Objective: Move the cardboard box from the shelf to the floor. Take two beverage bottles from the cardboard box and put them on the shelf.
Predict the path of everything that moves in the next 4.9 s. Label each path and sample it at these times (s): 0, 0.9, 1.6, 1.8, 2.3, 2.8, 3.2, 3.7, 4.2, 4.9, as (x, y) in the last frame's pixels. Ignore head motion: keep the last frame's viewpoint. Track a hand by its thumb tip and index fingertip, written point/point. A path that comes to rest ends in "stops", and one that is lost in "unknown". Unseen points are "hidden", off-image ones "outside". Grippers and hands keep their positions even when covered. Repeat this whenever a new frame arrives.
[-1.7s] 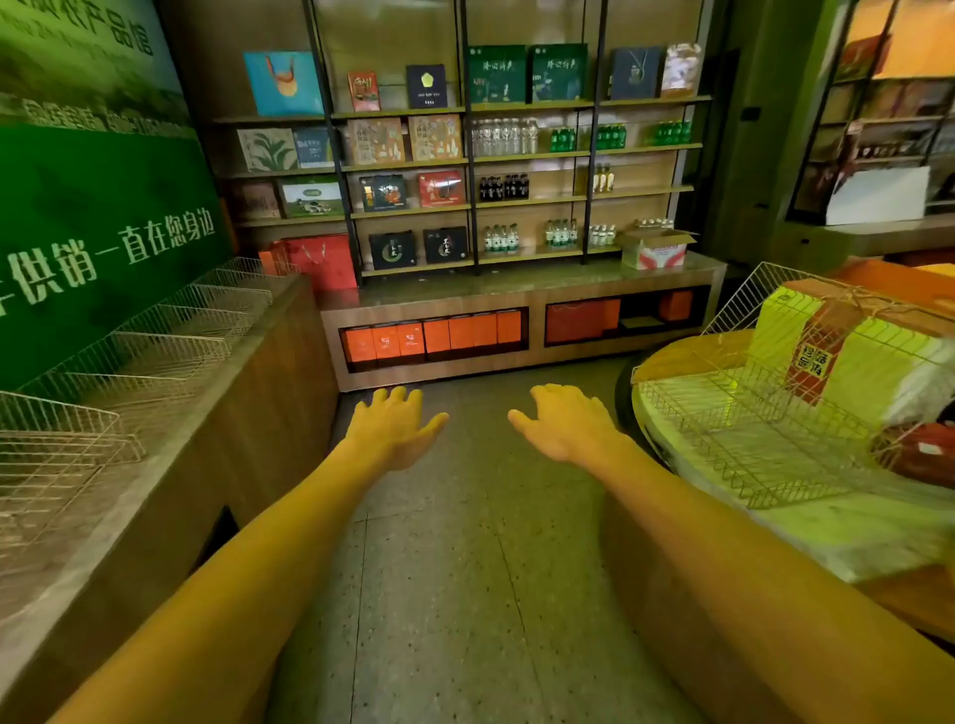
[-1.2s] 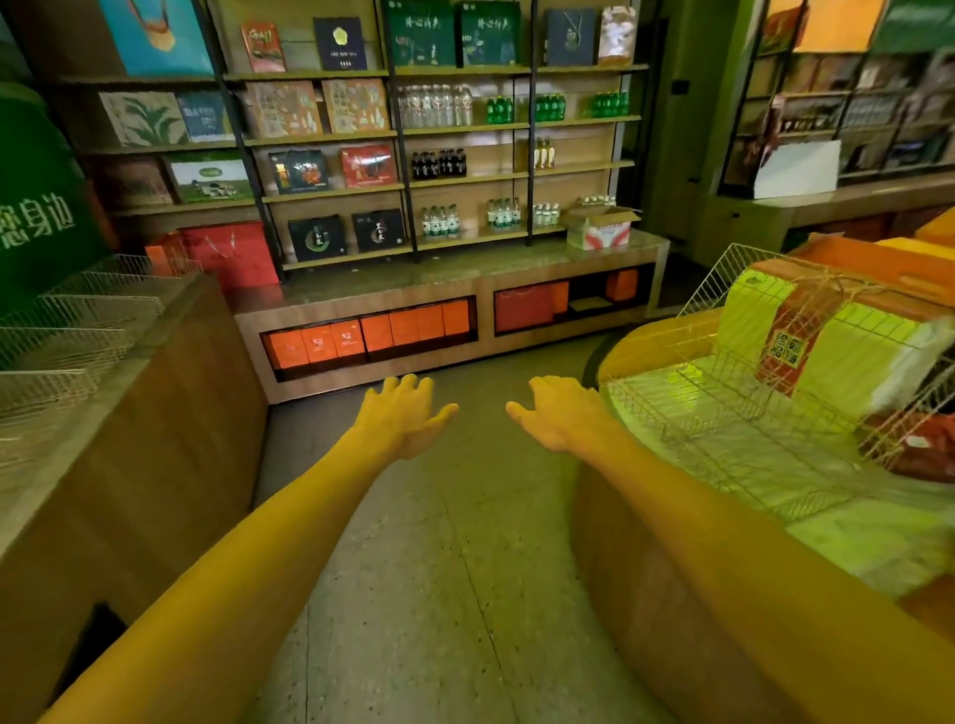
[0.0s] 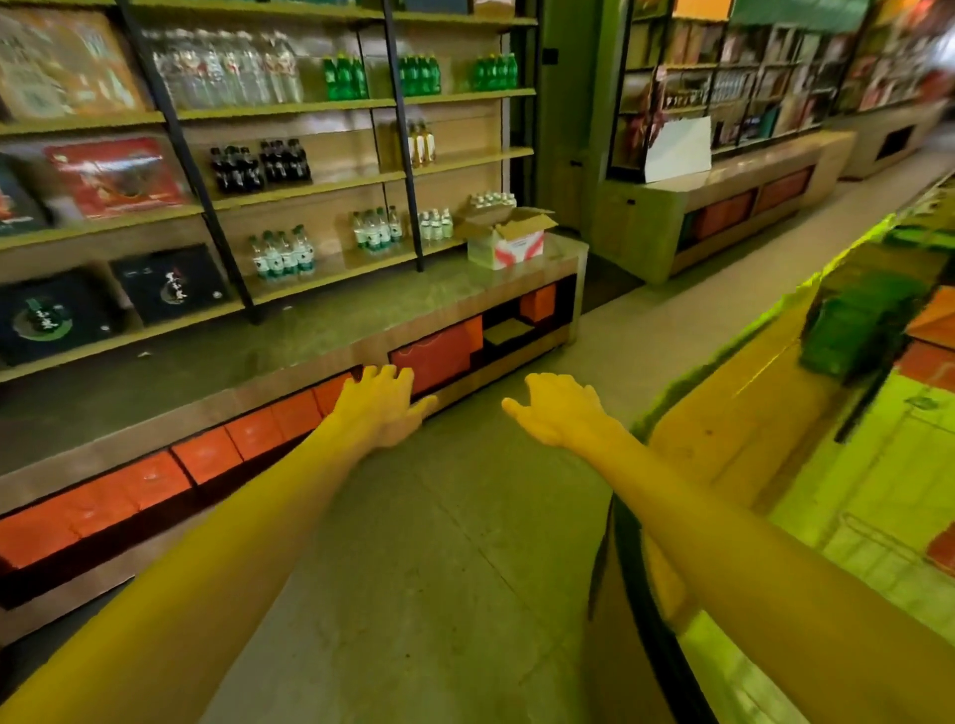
Nescafe coffee bottle: hidden hidden hidden hidden hidden hidden (492, 238) (494, 246) (494, 228) (490, 140)
Nescafe coffee bottle: hidden hidden hidden hidden (506, 239) (506, 239) (506, 239) (506, 239) (503, 228) (498, 141)
left hand: (434, 399)/(405, 383) (487, 227)/(474, 227) (515, 196)/(506, 197) (514, 192)/(505, 196) (507, 197)/(501, 203) (500, 219)/(488, 225) (499, 234)/(488, 239) (502, 244)/(493, 246) (501, 227)/(494, 227) (495, 146)/(490, 141)
right hand: (506, 398)/(532, 386) (509, 227)/(521, 231) (530, 191)/(537, 194) (531, 188)/(537, 190) (520, 191)/(524, 195) (505, 212)/(507, 217) (504, 230)/(505, 234) (503, 239)/(502, 242) (501, 227)/(499, 230) (496, 143)/(496, 139)

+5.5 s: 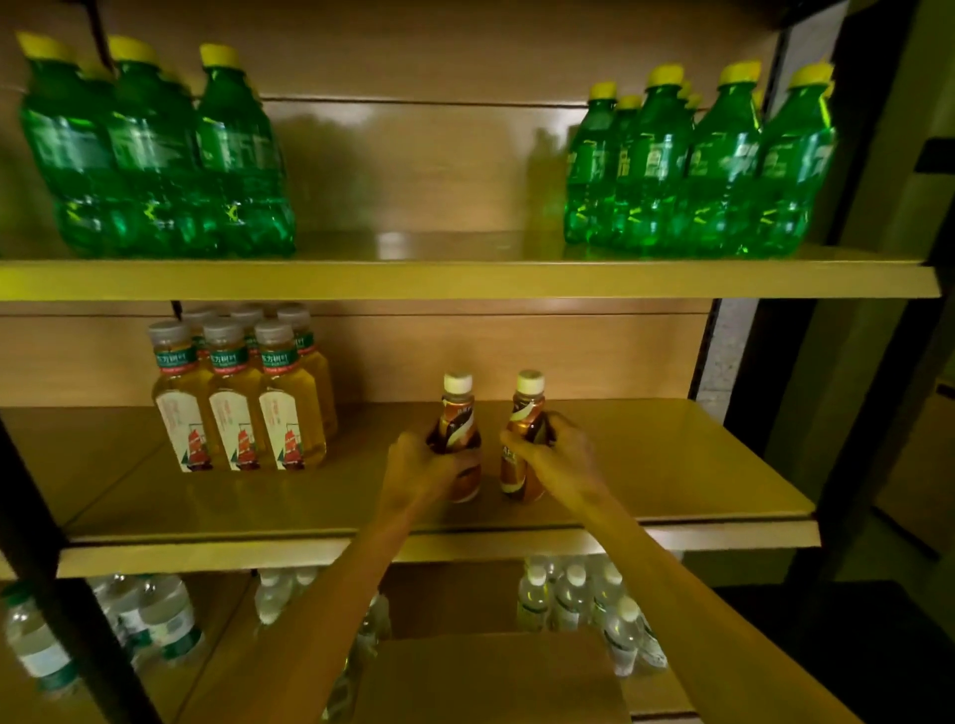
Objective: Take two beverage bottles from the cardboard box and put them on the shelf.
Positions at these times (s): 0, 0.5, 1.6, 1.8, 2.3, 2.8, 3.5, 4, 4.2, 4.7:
Nescafe coffee bottle: (457, 437) (457, 423) (450, 366) (449, 365) (450, 366) (450, 367) (448, 367) (449, 380) stops
Nescafe coffee bottle: (522, 436) (511, 425) (487, 371) stops
left hand: (481, 456)/(466, 432) (475, 457)/(466, 442) (459, 395)/(444, 381) (459, 395)/(448, 380) (458, 399)/(445, 382) (458, 400)/(446, 382) (452, 402)/(441, 386) (450, 464)/(440, 417) (452, 524)/(428, 474) outside
right hand: (506, 433)/(518, 422) (486, 458)/(515, 438) (466, 401)/(490, 380) (473, 403)/(488, 372) (467, 399)/(501, 374) (469, 399)/(495, 379) (467, 409)/(497, 388) (478, 448)/(499, 417) (493, 499)/(516, 484) outside

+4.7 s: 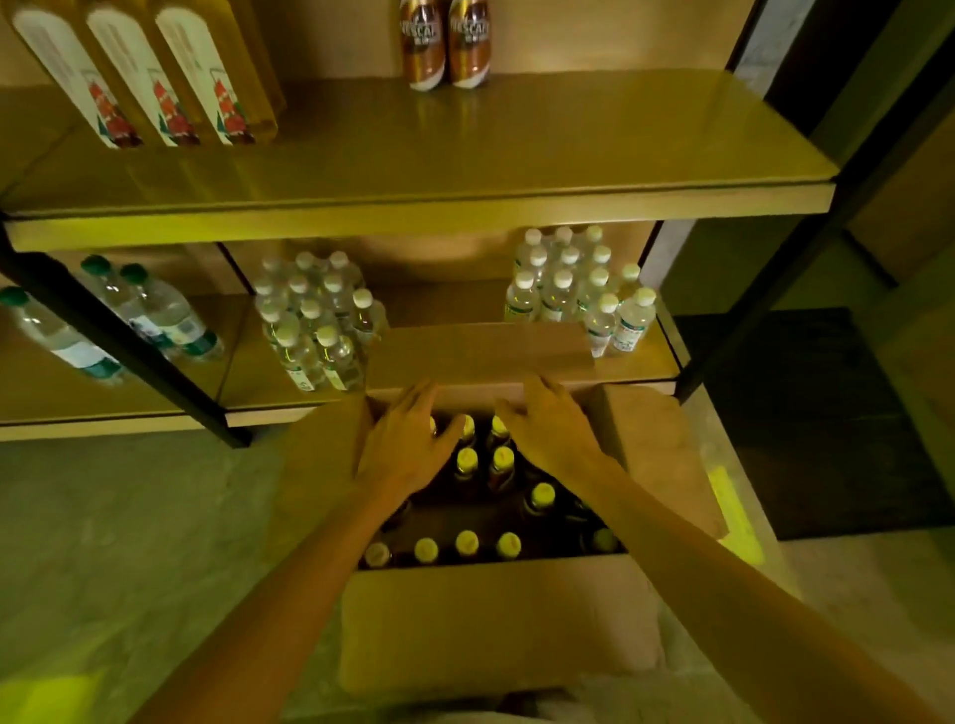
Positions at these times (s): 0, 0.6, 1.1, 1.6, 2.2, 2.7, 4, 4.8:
Nescafe coffee bottle: (466, 467) (467, 464) (467, 467) (457, 410) (427, 71) (412, 67) (422, 12) (420, 14)
Nescafe coffee bottle: (501, 467) (503, 460) (501, 468) (502, 416) (524, 74) (493, 69) (473, 18) (483, 19)
left hand: (463, 413)/(437, 385) (484, 471)/(473, 467) (481, 472)/(476, 468) (481, 444)/(467, 418) (470, 130)/(445, 100) (442, 105)/(416, 91) (451, 66)/(428, 51) (447, 69)/(419, 50)
right hand: (498, 400)/(518, 380) (490, 471)/(512, 459) (496, 477)/(497, 457) (480, 432)/(494, 413) (495, 79)/(511, 58) (467, 65)/(481, 56) (455, 70)/(475, 32) (458, 82)/(497, 36)

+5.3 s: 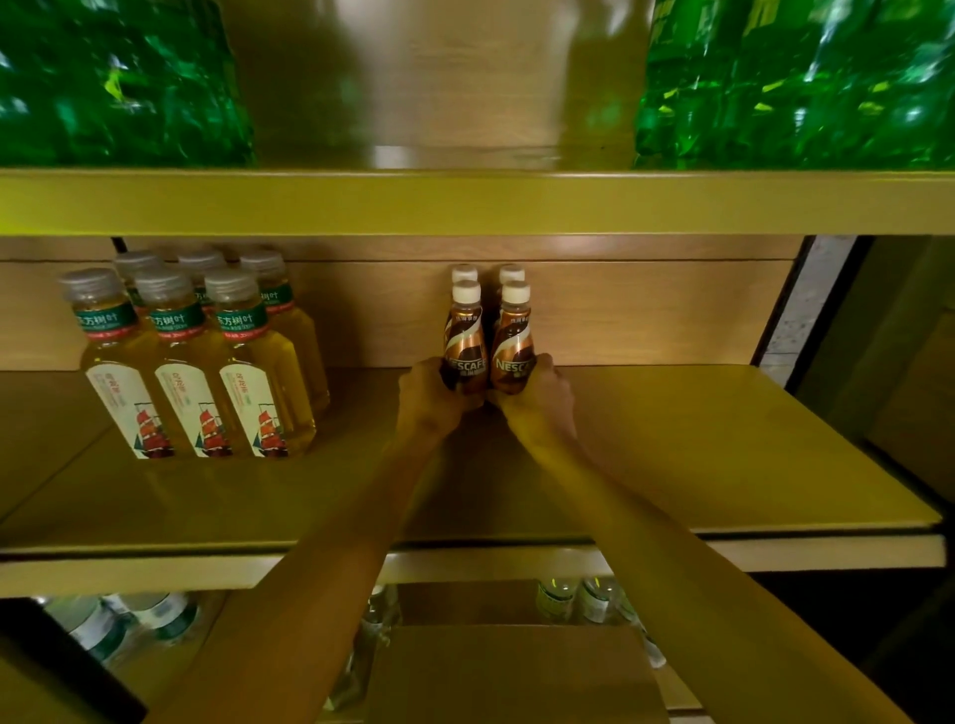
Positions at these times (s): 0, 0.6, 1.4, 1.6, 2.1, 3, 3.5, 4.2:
Nescafe coffee bottle: (466, 343) (465, 303) stops
Nescafe coffee bottle: (512, 343) (514, 323) stops
Nescafe coffee bottle: outside outside outside outside outside outside (495, 699) (453, 430)
Nescafe coffee bottle: outside outside outside outside outside outside (573, 720) (554, 437)
left hand: (481, 402)/(460, 372) (492, 406)/(468, 397) outside outside outside outside outside/(510, 699) (494, 443)/(462, 406)
right hand: (487, 396)/(525, 366) (513, 408)/(532, 387) outside/(603, 710) outside outside outside outside/(563, 717) (527, 430)/(536, 430)

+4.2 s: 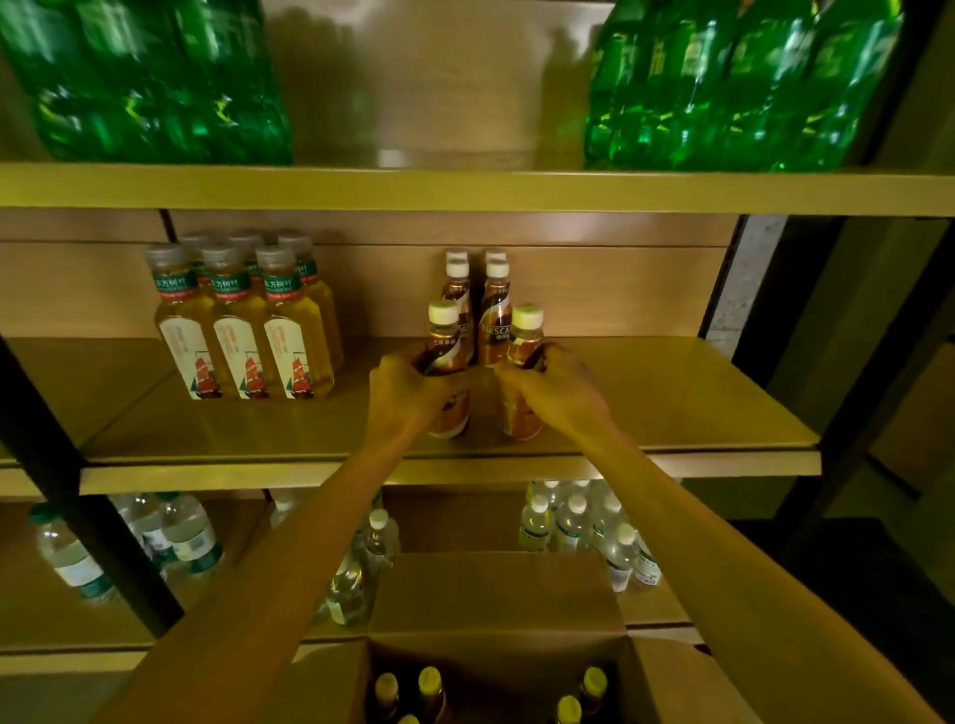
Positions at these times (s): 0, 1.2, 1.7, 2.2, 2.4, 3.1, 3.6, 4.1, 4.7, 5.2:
Nescafe coffee bottle: (446, 369) (457, 328) (457, 330) (458, 329) (457, 329) (457, 284) stops
Nescafe coffee bottle: (522, 370) (503, 330) (504, 331) (499, 330) (499, 330) (497, 319) stops
Nescafe coffee bottle: outside outside outside outside outside outside outside outside outside (484, 641)
Nescafe coffee bottle: (569, 711) (569, 711) (569, 711) (569, 711) (569, 711) (569, 711) (569, 711) (562, 723) (561, 717) (569, 634)
left hand: (477, 371)/(453, 348) (479, 367)/(444, 352) (475, 379)/(451, 357) (477, 380)/(455, 359) (478, 381)/(455, 362) (451, 518)/(425, 475) outside/(474, 698) outside outside (516, 685)/(496, 642)
right hand: (501, 361)/(509, 364) (483, 368)/(510, 344) (501, 386)/(501, 357) (481, 382)/(514, 348) (481, 384)/(515, 350) (521, 511)/(541, 478) outside outside (539, 720)/outside (543, 648)/(554, 634)

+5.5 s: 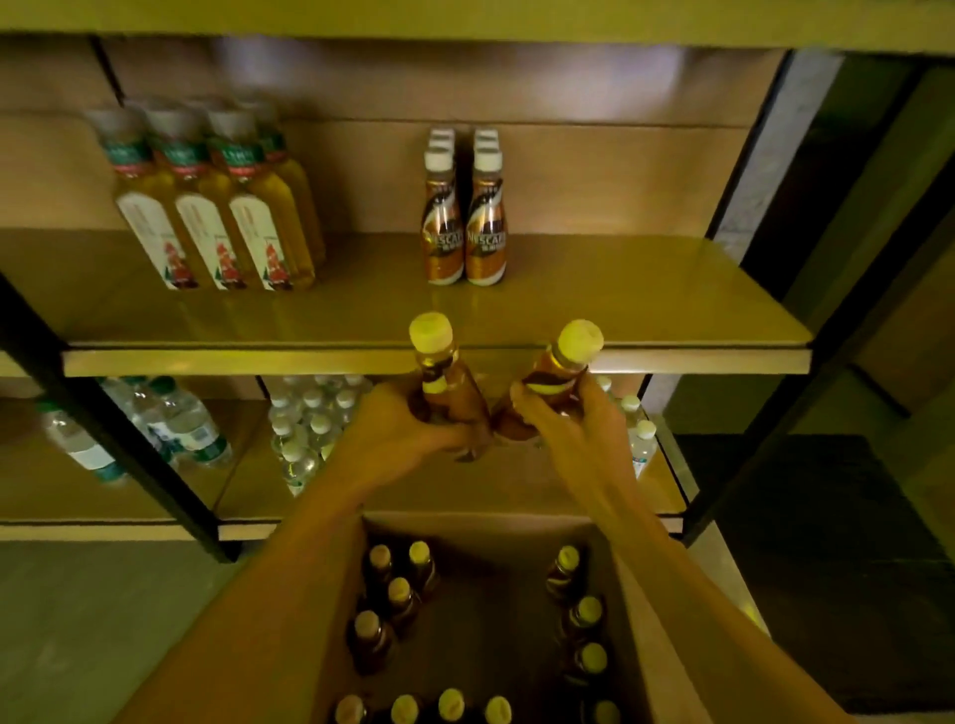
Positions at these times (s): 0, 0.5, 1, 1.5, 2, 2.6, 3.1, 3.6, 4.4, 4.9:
Nescafe coffee bottle: (446, 387) (441, 256) (439, 253) (441, 252) (443, 242) (443, 245) (443, 243) (440, 259) (440, 259) hidden
Nescafe coffee bottle: (548, 384) (506, 259) (499, 257) (498, 254) (497, 244) (495, 247) (496, 245) (491, 259) (491, 259) hidden
left hand: (476, 440)/(464, 401) (472, 289)/(448, 268) (465, 294)/(427, 258) (466, 298)/(423, 265) (470, 282)/(428, 265) (465, 294)/(426, 271) (469, 293)/(426, 275) (448, 345)/(403, 315) (477, 584)/(434, 581) (456, 567)/(424, 576)
right hand: (515, 392)/(536, 373) (480, 255)/(493, 254) (469, 287)/(494, 266) (479, 297)/(501, 267) (481, 286)/(497, 256) (479, 286)/(498, 252) (480, 285)/(496, 265) (506, 359)/(531, 335) (538, 581)/(560, 587) (548, 586)/(552, 561)

